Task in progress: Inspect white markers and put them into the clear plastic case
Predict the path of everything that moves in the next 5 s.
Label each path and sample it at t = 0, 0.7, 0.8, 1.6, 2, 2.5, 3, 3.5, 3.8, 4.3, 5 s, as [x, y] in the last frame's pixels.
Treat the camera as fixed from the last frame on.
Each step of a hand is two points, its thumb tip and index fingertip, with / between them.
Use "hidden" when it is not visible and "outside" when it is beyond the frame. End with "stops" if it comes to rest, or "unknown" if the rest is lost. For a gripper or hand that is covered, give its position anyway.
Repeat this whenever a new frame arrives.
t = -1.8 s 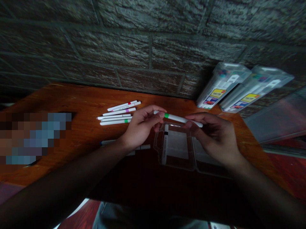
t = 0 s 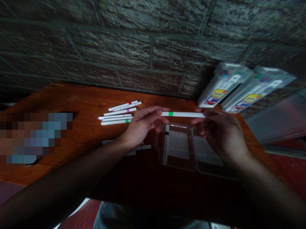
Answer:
white marker with green band: [182, 114] [189, 116] [190, 116] [191, 116] stops
left hand: [165, 111]/[170, 111] [170, 119]/[181, 112] [171, 119]/[181, 113] [174, 121]/[183, 112] [175, 121]/[184, 113] [177, 126]/[186, 114] [175, 119]/[185, 117] [179, 131]/[187, 116] [179, 130]/[187, 117] [173, 118]/[184, 115] [174, 120]/[183, 115]
right hand: [203, 111]/[196, 110] [207, 111]/[206, 113] [206, 111]/[204, 112] [205, 109]/[202, 110] stops

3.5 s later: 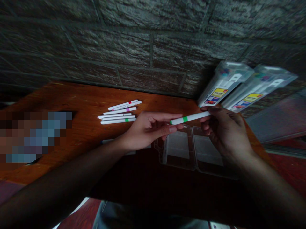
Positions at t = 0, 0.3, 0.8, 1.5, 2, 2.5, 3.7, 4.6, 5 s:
white marker with green band: [192, 118] [192, 118] [192, 117] [192, 117] [191, 115] [189, 115] [188, 116] [184, 118] [184, 120]
left hand: [179, 130]/[187, 115] [179, 130]/[187, 116] [173, 117]/[184, 115] [174, 120]/[184, 114] [174, 120]/[181, 112] [175, 120]/[178, 113] [175, 120]/[178, 114] [176, 122]/[172, 119] [174, 122]/[173, 119]
right hand: [206, 106]/[203, 109] [206, 106]/[203, 109] [206, 106]/[203, 109] [206, 106]/[203, 109] [208, 106]/[206, 109] [206, 108]/[203, 109] [207, 108]/[203, 110] [203, 111]/[199, 113] [191, 117]/[193, 117]

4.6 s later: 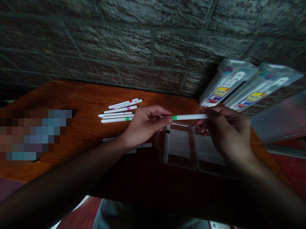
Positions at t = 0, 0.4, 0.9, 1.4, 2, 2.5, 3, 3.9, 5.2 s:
white marker with green band: [185, 117] [186, 119] [186, 118] [185, 128] [187, 130] [184, 127] [182, 124] [177, 117] [177, 114]
left hand: [178, 120]/[174, 117] [176, 121]/[175, 118] [175, 121]/[177, 117] [178, 130]/[176, 127] [178, 132]/[179, 131] [175, 122]/[177, 123] [174, 119]/[175, 119] [165, 113]/[169, 113] [163, 110]/[164, 109]
right hand: [205, 110]/[201, 112] [193, 116]/[195, 116] [195, 115]/[196, 115] [181, 132]/[183, 130] [180, 131]/[184, 134] [180, 129]/[181, 128] [184, 124]/[185, 128] [192, 120]/[187, 116] [202, 120]/[192, 109]

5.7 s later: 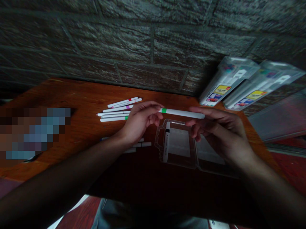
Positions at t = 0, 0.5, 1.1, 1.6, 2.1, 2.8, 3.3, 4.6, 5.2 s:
white marker with green band: [177, 113] [177, 113] [181, 112] [188, 111] [190, 111] [189, 112] [185, 114] [187, 128] [186, 127]
left hand: [162, 109]/[164, 109] [162, 108]/[164, 108] [168, 108]/[170, 109] [170, 110]/[177, 106] [170, 113]/[179, 106] [173, 113]/[179, 109] [174, 117]/[175, 113] [178, 130]/[179, 127] [179, 128]/[178, 126]
right hand: [197, 121]/[192, 108] [196, 122]/[192, 108] [201, 113]/[196, 107] [208, 110]/[209, 111] [209, 109]/[211, 111] [209, 108]/[206, 108] [205, 113]/[201, 109] [180, 131]/[185, 130] [181, 130]/[184, 128]

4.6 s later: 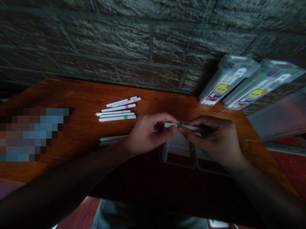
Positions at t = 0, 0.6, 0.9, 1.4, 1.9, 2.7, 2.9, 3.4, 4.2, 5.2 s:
white marker with green band: [186, 127] [186, 126] [184, 124] [183, 122] [184, 122] [182, 116] [182, 116] [182, 116] [182, 119] [184, 118]
left hand: [178, 129]/[178, 127] [178, 128]/[178, 125] [177, 122]/[175, 121] [175, 119]/[174, 120] [177, 116]/[171, 124] [170, 109]/[167, 119] [170, 109]/[167, 118] [170, 109]/[167, 118] [174, 111]/[171, 116] [175, 115]/[172, 113]
right hand: [180, 130]/[185, 129] [181, 129]/[183, 128] [182, 125]/[183, 124] [185, 123]/[183, 121] [192, 119]/[185, 117] [205, 117]/[195, 114] [207, 116]/[195, 114] [204, 115]/[193, 115] [187, 129]/[182, 119] [188, 121]/[189, 115]

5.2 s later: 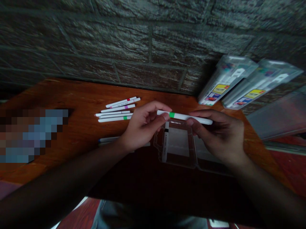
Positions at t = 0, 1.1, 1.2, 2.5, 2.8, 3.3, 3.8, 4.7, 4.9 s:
white marker with green band: [184, 118] [186, 117] [185, 117] [195, 118] stops
left hand: [174, 116]/[171, 113] [170, 108]/[172, 114] [168, 107]/[172, 113] [178, 126]/[185, 115] [183, 132]/[188, 120] [180, 124]/[185, 119] [176, 117]/[181, 118] [179, 124]/[183, 118] [176, 118]/[181, 116]
right hand: [187, 121]/[188, 115] [196, 114]/[191, 113] [198, 114]/[192, 112] [204, 113]/[199, 111] [204, 113]/[200, 112] [205, 111]/[202, 110] [208, 108]/[205, 108] [211, 108]/[207, 108] [213, 109]/[209, 107]

